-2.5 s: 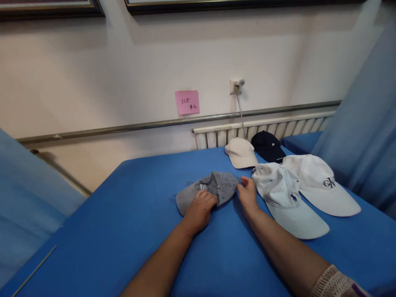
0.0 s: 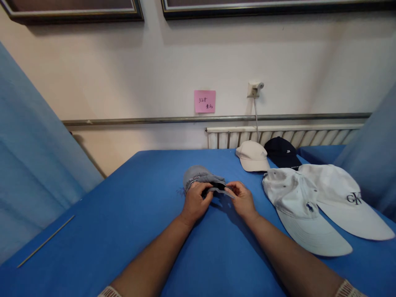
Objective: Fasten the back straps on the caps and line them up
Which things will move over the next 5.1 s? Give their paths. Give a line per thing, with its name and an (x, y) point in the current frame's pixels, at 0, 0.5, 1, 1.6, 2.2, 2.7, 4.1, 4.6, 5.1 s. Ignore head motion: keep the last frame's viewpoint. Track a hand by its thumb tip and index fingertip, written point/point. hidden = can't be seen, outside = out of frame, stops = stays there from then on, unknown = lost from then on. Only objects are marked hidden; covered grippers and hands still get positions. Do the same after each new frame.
left hand: (211, 191)/(214, 187) (218, 194)/(219, 190) (217, 193)/(216, 190) (209, 187)/(208, 185) (213, 192)/(212, 193) (203, 179)/(213, 184) (215, 193)/(213, 199) stops
right hand: (226, 189)/(226, 187) (221, 198)/(219, 190) (221, 199)/(219, 193) (223, 195)/(219, 188) (221, 194)/(220, 189) (221, 193)/(220, 188) (221, 195)/(218, 188) (220, 196)/(218, 189) (218, 199)/(215, 194)

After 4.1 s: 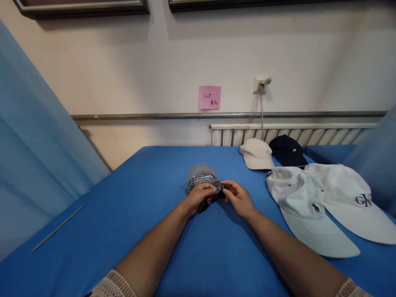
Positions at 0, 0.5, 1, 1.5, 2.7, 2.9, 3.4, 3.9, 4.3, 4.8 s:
left hand: (217, 189)/(215, 195) (219, 189)/(218, 194) (219, 189)/(218, 195) (220, 190)/(217, 187) (223, 194)/(222, 183) (224, 196)/(226, 189) (223, 195)/(223, 192) (222, 195)/(222, 187) (223, 193)/(221, 187) (220, 192)/(219, 187)
right hand: (224, 191)/(221, 184) (223, 192)/(220, 185) (221, 195)/(218, 190) (223, 191)/(221, 185) (226, 187)/(227, 191) (224, 190)/(227, 193) (229, 185)/(231, 192) (230, 185)/(228, 190) (223, 195)/(221, 182) (220, 196)/(221, 191)

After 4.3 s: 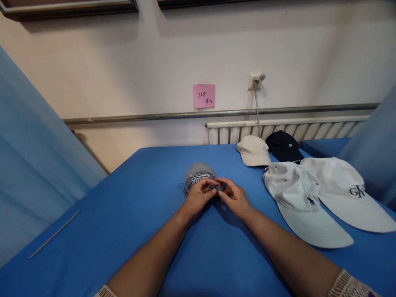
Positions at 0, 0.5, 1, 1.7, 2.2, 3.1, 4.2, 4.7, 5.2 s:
left hand: (219, 191)/(217, 186) (217, 190)/(215, 186) (217, 192)/(216, 185) (219, 193)/(218, 191) (215, 188)/(211, 194) (215, 188)/(215, 191) stops
right hand: (219, 193)/(217, 181) (217, 194)/(218, 189) (217, 193)/(217, 188) (219, 193)/(216, 187) (217, 194)/(214, 189) (218, 192)/(216, 187) (216, 196)/(216, 189) (221, 190)/(223, 186) (220, 193)/(222, 187)

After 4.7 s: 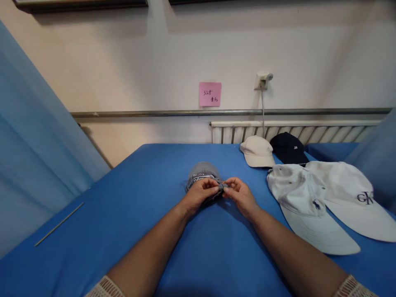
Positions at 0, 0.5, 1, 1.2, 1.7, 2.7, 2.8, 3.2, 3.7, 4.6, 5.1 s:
gray baseball cap with "Always" lettering: (204, 176) (203, 177) (203, 177) (203, 177) (203, 177) (204, 177) (204, 177) (204, 177) (207, 180) (210, 187) (211, 190)
left hand: (221, 189)/(218, 188) (223, 188)/(218, 190) (224, 190)/(222, 187) (225, 193)/(223, 188) (225, 193)/(222, 189) (223, 193)/(226, 187) (223, 193)/(226, 187) (222, 194)/(223, 186) (220, 193)/(223, 191) (208, 201)/(211, 199) (209, 188)/(211, 183)
right hand: (225, 189)/(227, 185) (223, 192)/(226, 186) (223, 189)/(225, 189) (225, 187)/(226, 190) (226, 184)/(227, 188) (227, 183)/(227, 187) (227, 184)/(227, 188) (231, 180)/(229, 183) (231, 187)/(229, 187) (225, 194)/(221, 192) (225, 194)/(221, 193)

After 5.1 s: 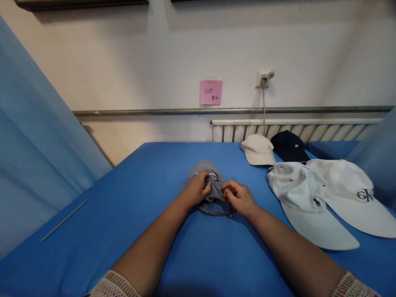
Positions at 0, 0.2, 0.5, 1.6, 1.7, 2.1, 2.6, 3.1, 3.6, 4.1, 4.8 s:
gray baseball cap with "Always" lettering: (212, 187) (212, 187) (216, 186) (224, 195) (224, 194) (220, 191) (216, 187) (216, 192) (203, 193) (205, 206) (216, 213)
left hand: (210, 185)/(212, 180) (207, 176)/(206, 171) (211, 179)/(209, 175) (216, 202)/(224, 194) (217, 202)/(225, 186) (209, 190)/(213, 177) (208, 181)/(212, 169) (213, 191)/(214, 186) (196, 176)/(194, 182) (205, 186)/(197, 191) (211, 184)/(208, 190)
right hand: (226, 191)/(222, 190) (228, 189)/(223, 187) (220, 196)/(220, 183) (236, 179)/(234, 174) (237, 179)/(234, 174) (241, 178)/(237, 174) (237, 176)/(233, 178) (233, 180)/(229, 178) (235, 180)/(232, 176) (232, 193)/(227, 192) (234, 188)/(233, 189)

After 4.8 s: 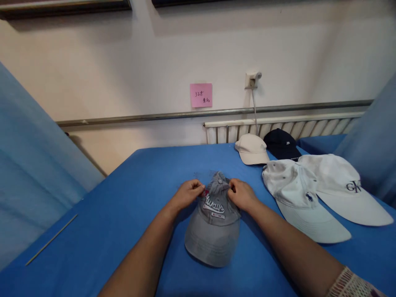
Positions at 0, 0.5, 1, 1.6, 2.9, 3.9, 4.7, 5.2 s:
gray baseball cap with "Always" lettering: (213, 218) (216, 220) (214, 218) (214, 222) (211, 222) (204, 209) (206, 213) (206, 212)
left hand: (206, 188)/(204, 194) (210, 201)/(212, 200) (197, 190)/(193, 194) (210, 193)/(213, 187) (206, 191)/(207, 189) (196, 177)/(197, 177) (198, 175)/(198, 175) (192, 174)/(192, 171)
right hand: (230, 191)/(230, 191) (232, 193)/(229, 192) (231, 186)/(228, 184) (226, 189)/(223, 187) (227, 197)/(223, 197) (200, 248)/(206, 243) (221, 190)/(220, 187) (220, 189)/(220, 194)

